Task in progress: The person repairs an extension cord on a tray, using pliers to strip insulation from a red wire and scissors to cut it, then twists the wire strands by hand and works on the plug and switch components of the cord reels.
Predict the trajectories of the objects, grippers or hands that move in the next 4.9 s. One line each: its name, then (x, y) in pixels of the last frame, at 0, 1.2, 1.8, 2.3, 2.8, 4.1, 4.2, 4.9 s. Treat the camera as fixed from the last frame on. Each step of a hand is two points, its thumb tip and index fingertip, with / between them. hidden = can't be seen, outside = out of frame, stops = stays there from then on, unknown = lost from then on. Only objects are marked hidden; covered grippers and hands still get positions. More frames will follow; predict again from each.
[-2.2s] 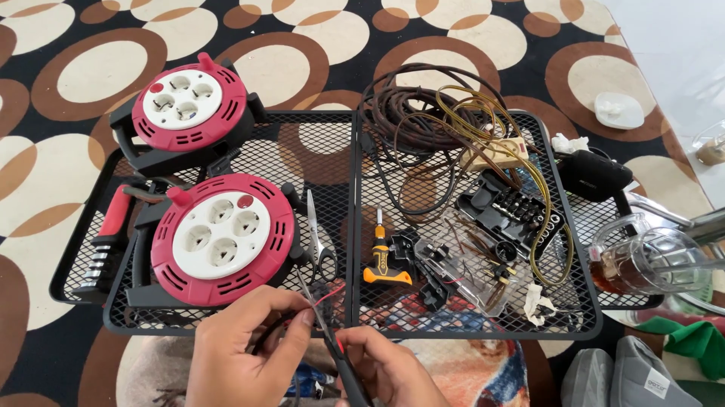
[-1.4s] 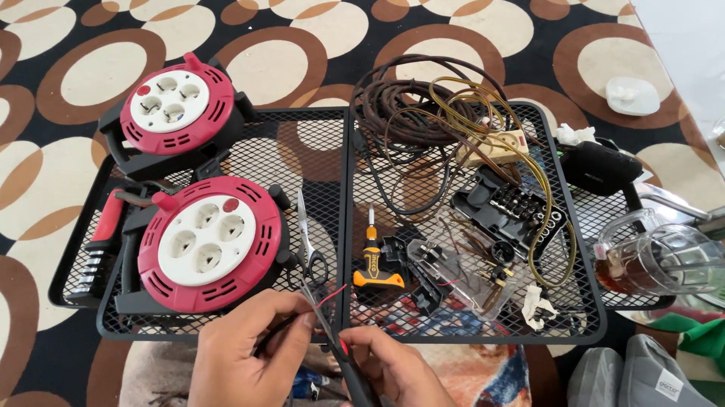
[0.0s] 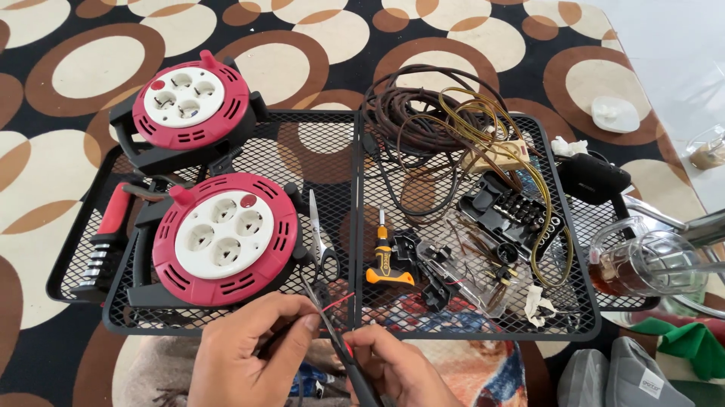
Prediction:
right hand: (356, 378)/(341, 347) (360, 366)/(345, 350) (355, 369)/(342, 351) (359, 368)/(345, 352) (354, 371)/(340, 353) (359, 355)/(340, 351) (357, 359)/(339, 349) (362, 355)/(344, 351)

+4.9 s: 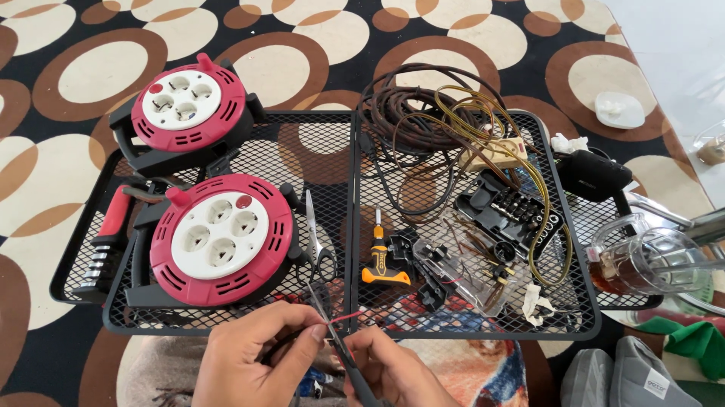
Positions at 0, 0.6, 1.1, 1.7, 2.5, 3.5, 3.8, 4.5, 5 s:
black scissors with red pivot: (346, 357) (348, 357) (348, 358) (367, 253) (367, 234) stops
black cable with red wires: (300, 330) (300, 329) (300, 330) (263, 321) (302, 337) (304, 359) (302, 360) (302, 361) (309, 355)
left hand: (314, 329)/(315, 321) (316, 327)/(319, 321) (313, 329)/(317, 323) (282, 314)/(287, 308) (313, 337)/(310, 335) (315, 361)/(312, 360) (317, 362)/(313, 360) (319, 359)/(313, 362) (321, 355)/(317, 351)
right hand: (362, 355)/(344, 352) (357, 362)/(341, 349) (362, 357)/(343, 350) (363, 295)/(384, 245) (337, 331)/(343, 312) (333, 363)/(340, 350) (337, 367)/(346, 350) (342, 364)/(348, 353) (340, 361)/(344, 343)

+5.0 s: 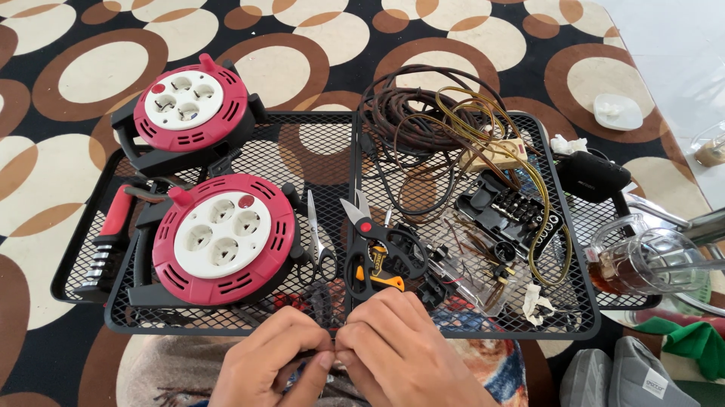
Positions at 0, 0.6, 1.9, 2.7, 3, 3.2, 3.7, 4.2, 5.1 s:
black scissors with red pivot: (368, 232) (368, 232) (368, 230) (387, 260) (348, 349) (336, 363) (328, 364) (337, 354) (337, 362)
black cable with red wires: (310, 354) (312, 358) (272, 319) (274, 309) (280, 314) (280, 313) (276, 329) stops
left hand: (324, 354)/(319, 350) (326, 358)/(322, 352) (266, 325)/(270, 319) (269, 319)/(275, 315) (276, 311)/(275, 308) (278, 316)/(274, 310) (290, 325)/(287, 316) (288, 323)/(296, 306) (296, 326)/(299, 316)
right hand: (342, 360)/(345, 342) (342, 359)/(351, 348) (355, 280)/(371, 247) (366, 311)/(388, 247) (346, 379)/(331, 343) (337, 389)/(322, 354) (337, 394)/(325, 338) (332, 401)/(330, 336) outside/(324, 341)

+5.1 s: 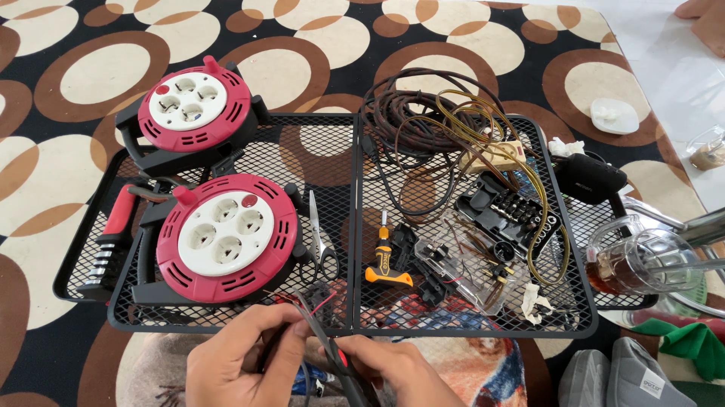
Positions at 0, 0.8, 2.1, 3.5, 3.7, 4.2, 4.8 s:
left hand: (298, 326)/(301, 315) (296, 330)/(298, 319) (290, 330)/(291, 319) (292, 337)/(297, 325) (297, 333)/(302, 326) (301, 337)/(305, 331) (300, 337)/(303, 333)
right hand: (345, 406)/(325, 340) (335, 404)/(323, 336) (352, 395)/(332, 321) (344, 402)/(322, 343) (348, 405)/(324, 345) (352, 405)/(330, 347) (346, 405)/(323, 340)

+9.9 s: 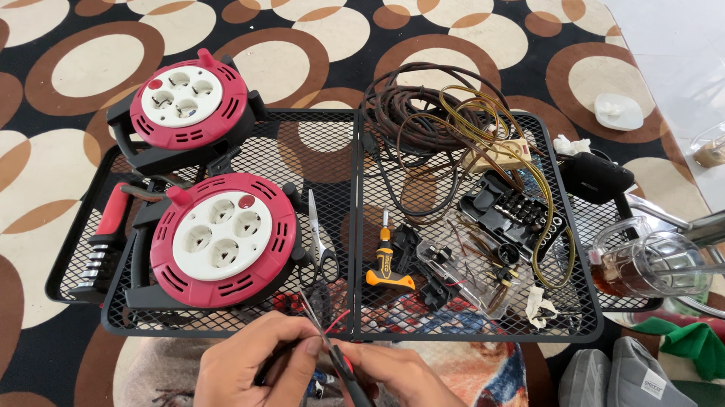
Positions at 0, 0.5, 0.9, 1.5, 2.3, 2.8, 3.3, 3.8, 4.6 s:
black scissors with red pivot: (342, 365) (342, 363) (344, 366) (342, 363) (341, 363) (359, 266) (346, 261) stops
black cable with red wires: (290, 345) (290, 344) (289, 344) (289, 344) (289, 342) (242, 328) (271, 323) (292, 351) (263, 355)
left hand: (313, 337)/(311, 331) (306, 343)/(308, 330) (310, 340)/(306, 333) (310, 339)/(306, 330) (306, 337)/(305, 331) (264, 317)/(266, 308) (289, 321)/(289, 316) (310, 346)/(310, 346) (282, 349)/(281, 347)
right hand: (351, 401)/(329, 346) (356, 398)/(336, 336) (358, 404)/(335, 343) (356, 397)/(335, 338) (349, 401)/(327, 340) (354, 306)/(381, 245) (361, 298)/(382, 254) (506, 241)/(513, 230) (474, 238)/(484, 229)

